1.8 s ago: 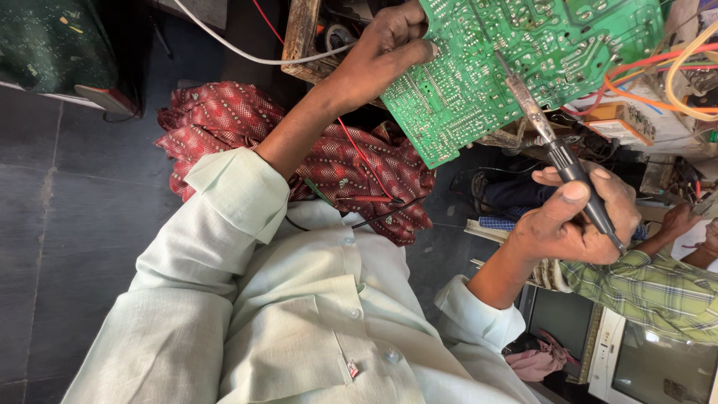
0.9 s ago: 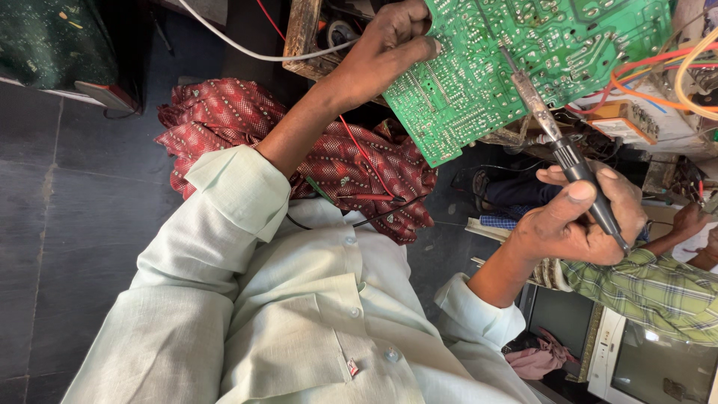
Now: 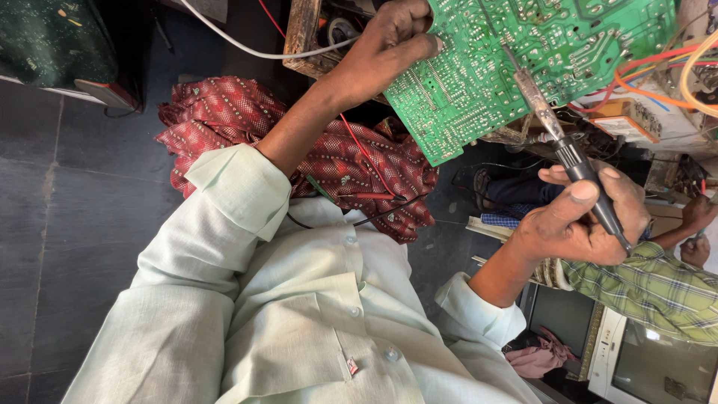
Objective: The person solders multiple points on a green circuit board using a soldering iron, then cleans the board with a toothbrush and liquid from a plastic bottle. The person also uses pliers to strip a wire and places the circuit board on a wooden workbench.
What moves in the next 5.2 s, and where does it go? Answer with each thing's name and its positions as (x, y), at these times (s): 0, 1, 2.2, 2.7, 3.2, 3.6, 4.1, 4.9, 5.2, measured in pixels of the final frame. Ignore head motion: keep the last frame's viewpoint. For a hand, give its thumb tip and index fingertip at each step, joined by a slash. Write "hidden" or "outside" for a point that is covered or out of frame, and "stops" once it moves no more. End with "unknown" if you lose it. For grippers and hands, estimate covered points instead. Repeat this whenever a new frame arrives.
green circuit board: (518, 46) (519, 52) (492, 77) (494, 82) (493, 84) (494, 81) (487, 90) (470, 95) (463, 101)
black-handled soldering iron: (567, 149) (598, 141) (492, 199) (499, 197) (506, 197) (506, 195) (503, 203) (509, 205) (546, 193)
left hand: (437, 45)/(410, 50) (444, 49)/(433, 55) (403, 83)/(421, 53) (409, 85)/(426, 58) (410, 84)/(425, 61) (409, 83)/(423, 57) (403, 90)/(418, 63) (388, 91)/(403, 66) (387, 91)/(386, 87)
right hand: (592, 190)/(612, 177) (634, 178)/(656, 160) (488, 244)/(522, 237) (495, 239)/(526, 233) (507, 241)/(538, 234) (509, 239)/(537, 231) (505, 248)/(536, 240) (526, 257)/(552, 243) (595, 237)/(578, 214)

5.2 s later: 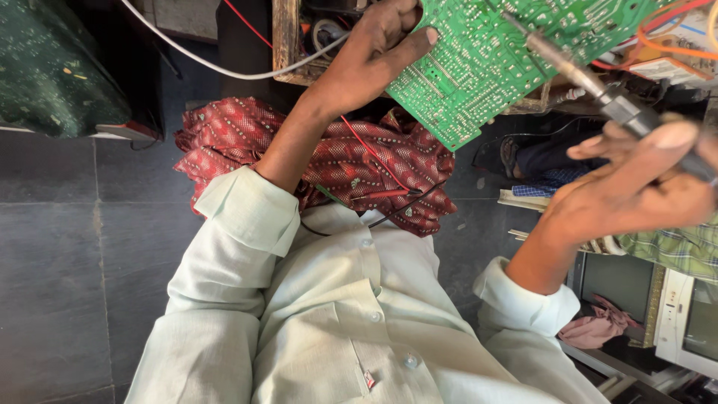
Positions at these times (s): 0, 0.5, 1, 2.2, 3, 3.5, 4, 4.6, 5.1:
black-handled soldering iron: (616, 107) (641, 79) (615, 113) (560, 122) (564, 124) (572, 121) (574, 121) (579, 119) (571, 117)
left hand: (433, 35)/(431, 32) (431, 37)/(405, 50) (435, 34)/(428, 38) (435, 33)/(434, 27) (435, 33)/(435, 23) (434, 30)/(418, 34) (434, 31)/(416, 36) (433, 31)/(416, 33) (436, 32)/(423, 33)
right hand: (679, 138)/(653, 124) (701, 114)/(666, 112) (664, 151)/(676, 129) (577, 158)/(605, 148) (585, 160)/(611, 154) (595, 161)/(625, 150) (600, 162)/(630, 148) (604, 159)/(634, 145) (600, 156)/(629, 142)

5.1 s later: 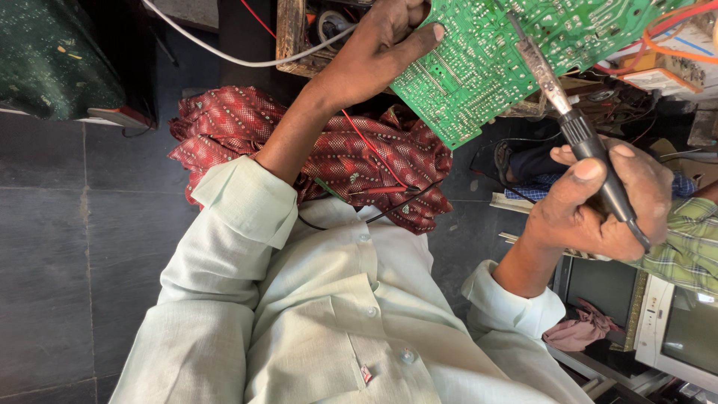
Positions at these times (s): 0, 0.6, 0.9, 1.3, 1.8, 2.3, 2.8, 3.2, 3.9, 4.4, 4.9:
green circuit board: (517, 28) (516, 28) (517, 27) (515, 28) (516, 29) (515, 27) (515, 27) (514, 26) (516, 26) (519, 26) (528, 18)
black-handled soldering iron: (572, 121) (572, 119) (577, 116) (573, 116) (561, 121) (555, 124) (557, 122) (551, 123) (551, 121) (620, 111) (666, 59)
left hand: (441, 30)/(427, 31) (437, 30)/(420, 33) (439, 30)/(423, 31) (439, 29)/(424, 31) (439, 28)/(440, 19) (437, 27)/(412, 35) (438, 26)/(413, 34) (434, 27)/(409, 35) (438, 26)/(434, 22) (437, 29)/(428, 35) (442, 24)/(418, 31)
right hand: (599, 160)/(627, 148) (602, 161)/(629, 146) (604, 159)/(630, 144) (600, 158)/(626, 145) (581, 158)/(606, 154) (575, 162)/(599, 154) (579, 160)/(600, 158) (568, 162)/(591, 152) (571, 160)/(594, 150) (706, 145)/(669, 125) outside/(692, 91)

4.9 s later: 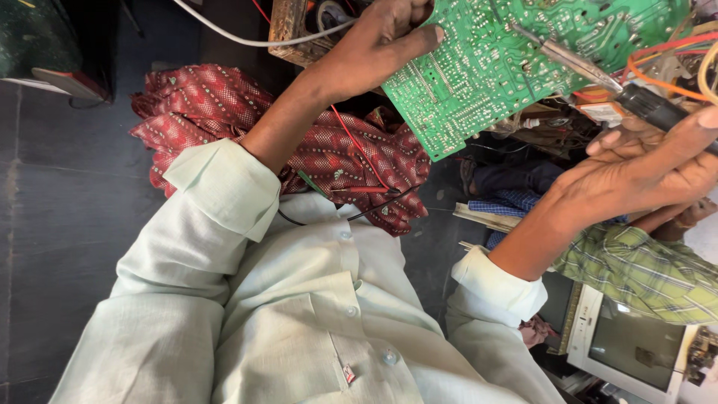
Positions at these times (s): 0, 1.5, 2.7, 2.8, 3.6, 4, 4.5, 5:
left hand: (440, 36)/(415, 39) (435, 33)/(435, 41) (433, 33)/(427, 47) (434, 35)/(429, 46) (435, 37)/(427, 50) (435, 35)/(424, 51) (432, 41)/(435, 38) (433, 38)/(439, 34)
right hand: (715, 123)/(649, 127) (707, 120)/(632, 144) (704, 126)/(630, 131) (703, 125)/(635, 128) (700, 134)/(633, 137) (693, 139)/(639, 131) (689, 138)/(634, 134) (694, 142)/(630, 139)

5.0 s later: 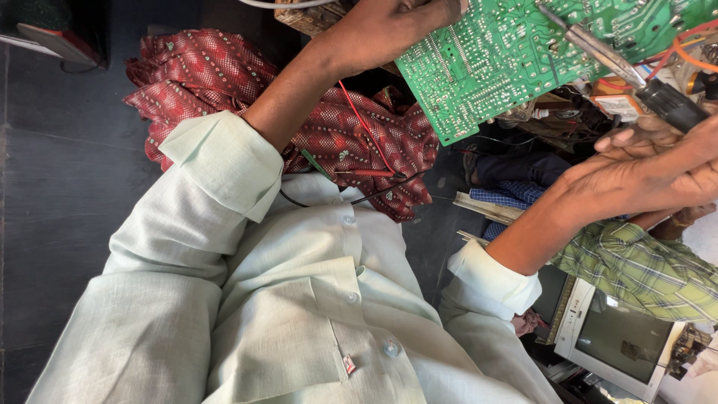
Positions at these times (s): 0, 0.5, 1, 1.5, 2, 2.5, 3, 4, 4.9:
black-handled soldering iron: (653, 93) (654, 93) (654, 92) (653, 92) (647, 98) (626, 113) (631, 111) (595, 120) (633, 111)
right hand: outside/(654, 130) outside/(659, 121) outside/(655, 124) (698, 137)/(642, 132) (708, 141)/(644, 143) (694, 159)/(641, 140) (709, 154)/(637, 145) (631, 171)/(651, 160) (717, 153)/(657, 145)

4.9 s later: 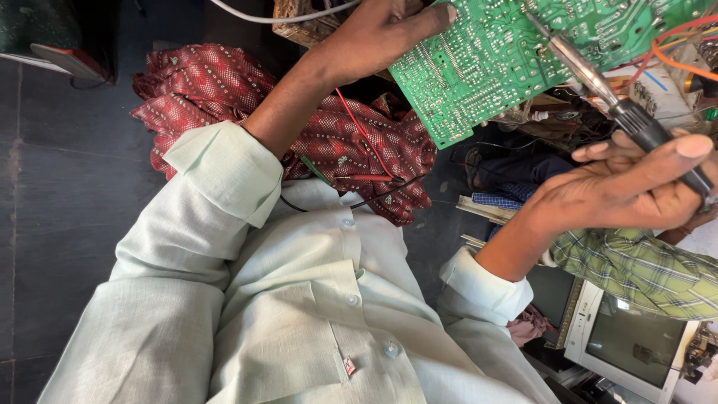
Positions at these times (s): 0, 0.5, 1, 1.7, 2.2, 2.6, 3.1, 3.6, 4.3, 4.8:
black-handled soldering iron: (624, 111) (624, 108) (633, 113) (630, 110) (631, 108) (631, 108) (637, 106) (638, 100) stops
left hand: (448, 16)/(452, 18) (446, 16)/(455, 15) (448, 16)/(451, 22) (451, 16)/(430, 35) (449, 18)/(434, 35) (446, 18)/(445, 27) (448, 17)/(448, 21) (447, 19)/(441, 29) stops
right hand: (708, 150)/(649, 144) (691, 151)/(636, 155) (705, 154)/(640, 157) (702, 149)/(618, 169) (703, 148)/(634, 155) (701, 148)/(629, 161) (715, 143)/(650, 153) (711, 141)/(652, 145) (714, 140)/(654, 140) outside/(658, 143)

